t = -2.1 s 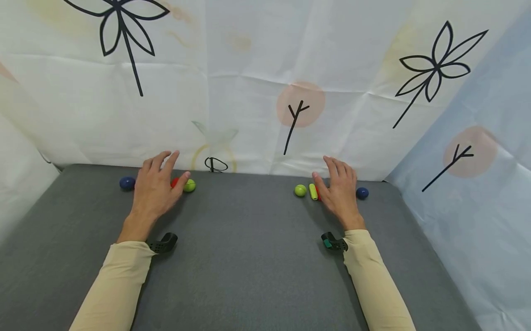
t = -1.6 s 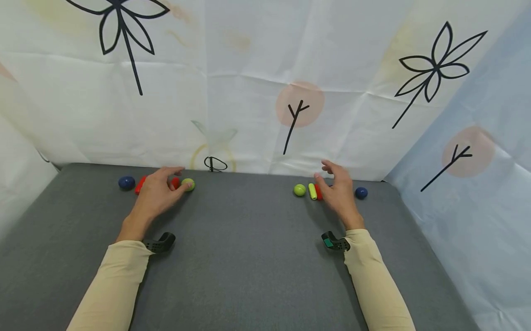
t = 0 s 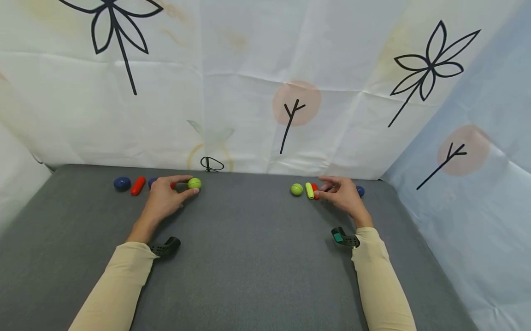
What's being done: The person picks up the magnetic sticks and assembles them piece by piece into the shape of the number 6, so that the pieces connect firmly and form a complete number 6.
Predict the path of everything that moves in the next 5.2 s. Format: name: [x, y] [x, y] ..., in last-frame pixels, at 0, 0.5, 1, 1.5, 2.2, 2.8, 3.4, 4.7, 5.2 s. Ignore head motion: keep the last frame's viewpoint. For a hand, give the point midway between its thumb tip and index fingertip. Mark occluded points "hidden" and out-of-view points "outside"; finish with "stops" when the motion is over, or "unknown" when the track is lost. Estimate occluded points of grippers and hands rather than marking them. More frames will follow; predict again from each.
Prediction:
green magnetic ball: [195, 185] [201, 185] [202, 187] [202, 188] [214, 183] [227, 176] stops
red magnetic stick: [315, 190] [315, 190] [315, 190] [316, 190] [315, 190] [316, 191] [317, 189] [318, 178] [297, 175]
left hand: [192, 184] [199, 186] [200, 187] [200, 188] [213, 182] [224, 175] stops
right hand: [318, 187] [315, 190] [313, 192] [314, 194] [315, 193] [316, 193] [319, 191] [320, 180] [298, 176]

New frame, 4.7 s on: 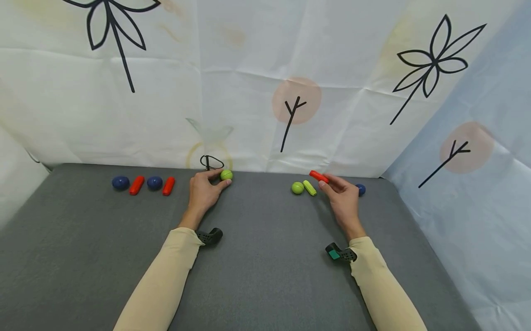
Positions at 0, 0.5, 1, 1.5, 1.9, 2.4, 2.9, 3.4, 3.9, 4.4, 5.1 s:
red magnetic stick: [319, 177] [298, 173] [268, 175] [250, 176] [245, 176] stops
right hand: [321, 179] [299, 174] [269, 176] [250, 176] [245, 175] [242, 175] [242, 176] [243, 176] [244, 174] [256, 171] [297, 179]

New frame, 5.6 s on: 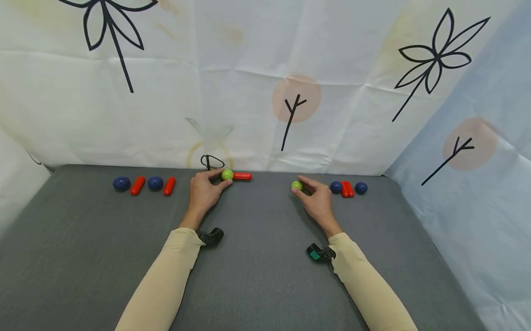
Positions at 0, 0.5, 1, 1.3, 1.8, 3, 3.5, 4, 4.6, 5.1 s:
green magnetic ball: [297, 187] [293, 188] [290, 186] [276, 180] [258, 176] stops
right hand: [294, 184] [291, 187] [287, 185] [273, 180] [255, 175] stops

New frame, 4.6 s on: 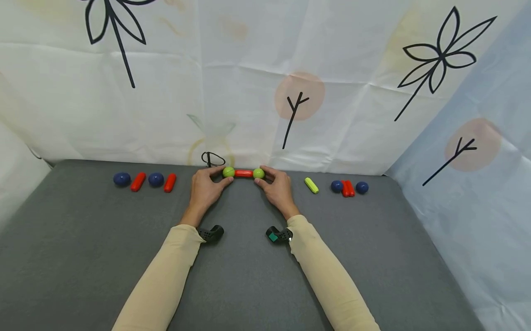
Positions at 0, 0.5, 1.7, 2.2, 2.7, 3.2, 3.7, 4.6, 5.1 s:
red magnetic stick: [170, 182] [170, 182] [170, 182] [170, 182] [171, 181] [173, 180] [193, 181] [226, 182] [227, 182]
left hand: [227, 171] [227, 171] [182, 172] [172, 173] [173, 178] [174, 179] [195, 178] [229, 180] [230, 180]

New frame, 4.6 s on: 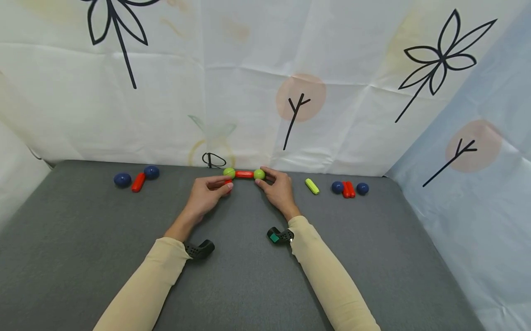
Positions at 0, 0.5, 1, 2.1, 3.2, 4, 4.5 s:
left hand: [230, 181] [231, 181] [231, 181] [230, 184] [206, 171] [149, 162] [157, 167]

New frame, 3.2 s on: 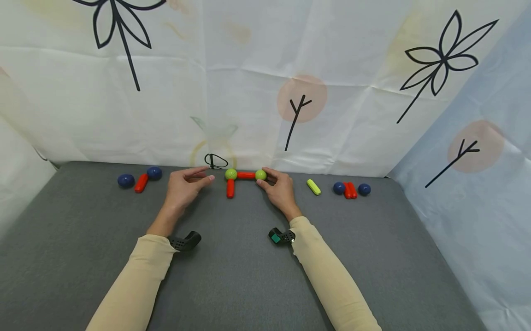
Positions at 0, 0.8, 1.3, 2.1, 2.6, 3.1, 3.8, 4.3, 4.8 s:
blue magnetic ball: [154, 174] [154, 174] [161, 174] [175, 176] [203, 185] [223, 201] stops
left hand: [208, 172] [152, 163] [160, 168] [172, 174] [201, 184] [223, 202] stops

